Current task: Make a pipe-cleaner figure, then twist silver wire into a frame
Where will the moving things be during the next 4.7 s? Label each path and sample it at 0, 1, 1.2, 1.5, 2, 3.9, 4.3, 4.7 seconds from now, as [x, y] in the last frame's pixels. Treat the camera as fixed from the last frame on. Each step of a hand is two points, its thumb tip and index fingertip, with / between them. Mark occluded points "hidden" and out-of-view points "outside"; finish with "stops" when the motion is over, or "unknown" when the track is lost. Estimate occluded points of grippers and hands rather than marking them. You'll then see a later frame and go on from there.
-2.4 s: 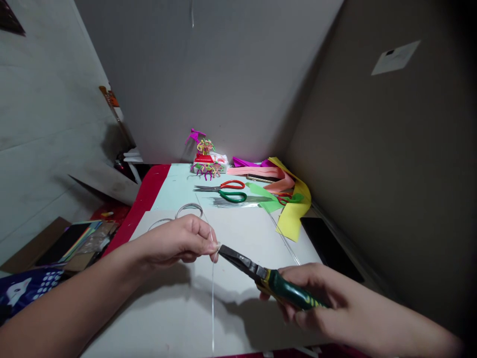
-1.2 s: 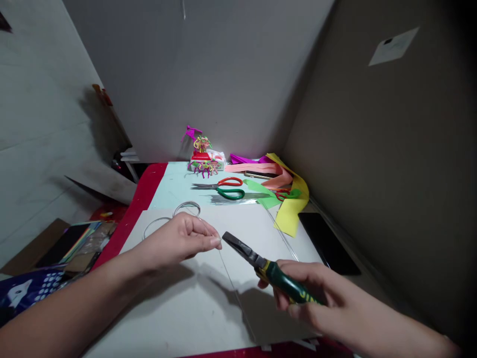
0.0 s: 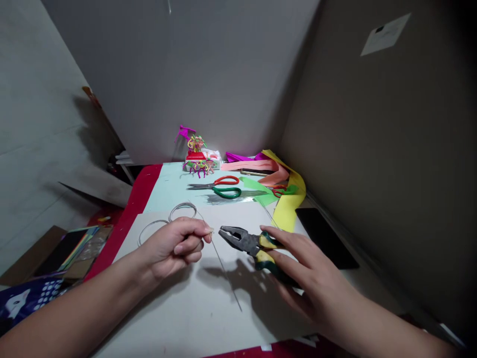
green and yellow pliers: [265, 251] [264, 247] [265, 247] [266, 248] [269, 248] [264, 258] [256, 251] [248, 263]
bent silver wire: [210, 234] [213, 238] [214, 238] [213, 239] [217, 242] [203, 269] [199, 231] [201, 226]
left hand: [211, 231]/[206, 239] [215, 237]/[209, 245] [217, 237]/[209, 245] [214, 235]/[211, 246] [223, 243]/[217, 252] [206, 268]/[202, 282] [202, 228]/[204, 242] [205, 221]/[202, 243]
right hand: [279, 272]/[265, 255] [281, 261]/[273, 255] [284, 262]/[276, 257] [285, 263]/[276, 259] [290, 265]/[283, 261] [289, 271]/[283, 260] [264, 280]/[254, 271] [255, 289]/[245, 286]

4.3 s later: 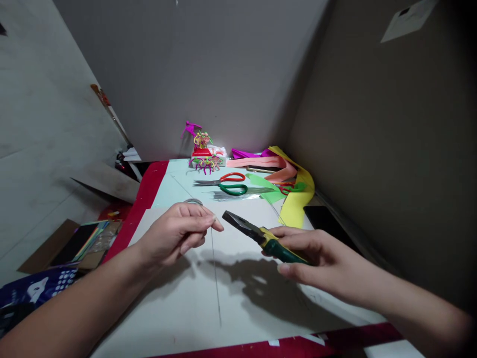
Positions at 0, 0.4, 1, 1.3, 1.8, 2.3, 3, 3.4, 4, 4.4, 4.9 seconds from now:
green and yellow pliers: [268, 241] [261, 252] [257, 256] [266, 260] [283, 270] [285, 271] [276, 262] [253, 261] [244, 261] stops
bent silver wire: [213, 221] [214, 216] [215, 218] [218, 225] [225, 244] [230, 251] [223, 232] [210, 210] [214, 209] stops
left hand: [217, 217]/[219, 232] [219, 212]/[216, 232] [221, 213]/[213, 236] [221, 223]/[207, 246] [231, 247]/[210, 266] [234, 248]/[222, 276] [229, 225]/[212, 252] [215, 204]/[208, 241] [213, 209]/[213, 239] stops
right hand: [278, 268]/[267, 260] [268, 277]/[259, 274] [264, 282]/[251, 281] [279, 289]/[266, 273] [313, 303]/[294, 279] [316, 299]/[298, 279] [297, 289]/[280, 275] [259, 291]/[246, 281] [245, 296]/[232, 266] [246, 294]/[231, 267] [244, 291]/[231, 273]

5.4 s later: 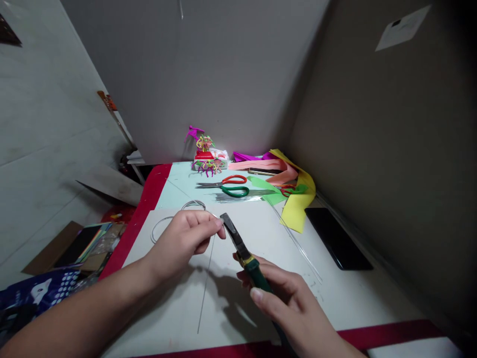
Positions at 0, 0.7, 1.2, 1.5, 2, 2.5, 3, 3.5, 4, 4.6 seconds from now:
green and yellow pliers: [248, 263] [247, 267] [244, 269] [246, 269] [274, 267] [267, 263] [275, 263] [265, 246] [262, 261] [265, 260]
bent silver wire: [219, 221] [218, 215] [220, 218] [221, 220] [226, 238] [226, 236] [225, 242] [221, 225] stops
left hand: [223, 220]/[223, 239] [220, 212]/[219, 237] [220, 217]/[220, 246] [218, 219]/[216, 246] [223, 239]/[217, 266] [232, 241]/[231, 253] [228, 249]/[219, 273] [226, 231]/[228, 240] stops
right hand: [250, 290]/[236, 279] [249, 298]/[235, 279] [245, 299]/[231, 287] [250, 298]/[232, 291] [293, 301]/[278, 276] [285, 295]/[273, 274] [302, 292]/[284, 267] [277, 272]/[265, 263] [275, 293]/[259, 278] [277, 289]/[261, 280]

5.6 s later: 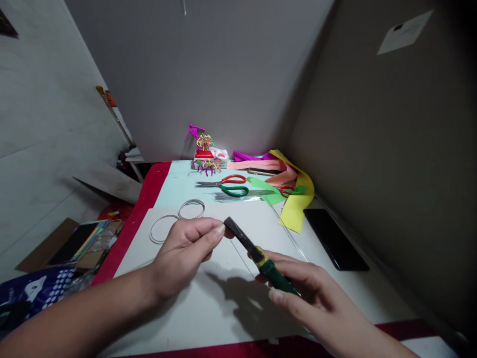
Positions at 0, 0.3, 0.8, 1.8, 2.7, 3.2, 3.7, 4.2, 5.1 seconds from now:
green and yellow pliers: [262, 261] [261, 261] [264, 259] [276, 227] [251, 170] [261, 176] stops
bent silver wire: [224, 226] [220, 226] [214, 227] [208, 217] [211, 199] [212, 211] [245, 220] [234, 231] [245, 240]
left hand: [223, 227]/[228, 241] [223, 222]/[219, 246] [217, 228]/[203, 253] [214, 214]/[220, 226] [210, 192]/[220, 209] [215, 206]/[210, 237] [219, 222]/[224, 227] [237, 236]/[239, 254] [246, 241]/[245, 254]
right hand: [272, 292]/[259, 280] [271, 293]/[257, 276] [279, 292]/[264, 270] [290, 241]/[279, 242] [242, 171]/[246, 174] [211, 221]/[204, 218] [254, 224]/[246, 227] [249, 240]/[237, 245] [248, 240]/[247, 242]

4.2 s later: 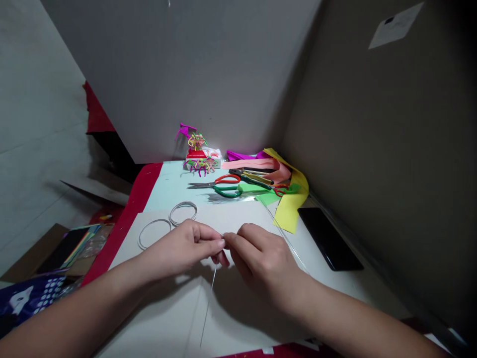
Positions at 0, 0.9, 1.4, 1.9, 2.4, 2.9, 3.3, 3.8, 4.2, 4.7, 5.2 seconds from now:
green and yellow pliers: [253, 177] [253, 177] [253, 177] [253, 177] [253, 177] [251, 174] [250, 174] [265, 155] [235, 222] [245, 227] [249, 214]
bent silver wire: [223, 239] [234, 249] [234, 241] [230, 246] [229, 244] [223, 237] [220, 232] [222, 243] [226, 256] [228, 263] [230, 243]
left hand: [225, 243]/[228, 263] [235, 249]/[234, 264] [238, 247]/[237, 262] [238, 251]/[231, 260] [231, 250]/[231, 261] [226, 234]/[229, 241] [223, 231]/[229, 240] [227, 245]/[225, 258] [234, 263]/[231, 276] [218, 259]/[239, 276] [235, 248]/[237, 258]
right hand: [238, 248]/[227, 253] [237, 249]/[235, 252] [237, 239]/[241, 243] [233, 242]/[237, 249] [235, 246]/[240, 253] [249, 177]/[251, 177] [249, 176]/[251, 174] [256, 166]/[257, 168] [227, 255]/[227, 257] [234, 255]/[238, 265] [234, 234]/[235, 234]

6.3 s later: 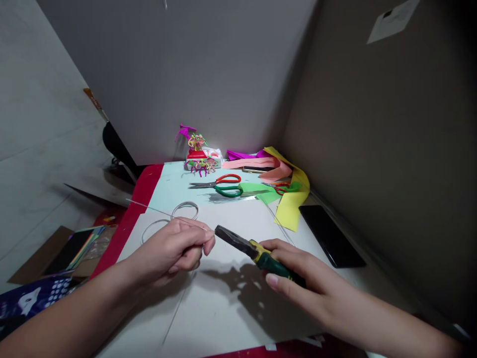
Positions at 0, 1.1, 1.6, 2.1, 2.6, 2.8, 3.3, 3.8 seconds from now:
green and yellow pliers: [259, 256] [263, 260] [267, 259] [276, 267] [266, 190] [264, 176] [249, 170] [255, 168]
bent silver wire: [212, 234] [212, 241] [213, 244] [217, 262] [211, 235] [211, 226] [206, 208] [212, 214]
left hand: [211, 234]/[205, 254] [209, 241]/[195, 260] [209, 245]/[189, 270] [215, 267]/[192, 288] [207, 237]/[201, 267] [212, 225]/[222, 239] [210, 209]/[216, 213] [220, 217]/[225, 227]
right hand: [269, 278]/[254, 266] [277, 278]/[267, 277] [283, 276]/[273, 263] [290, 268]/[286, 291] unknown

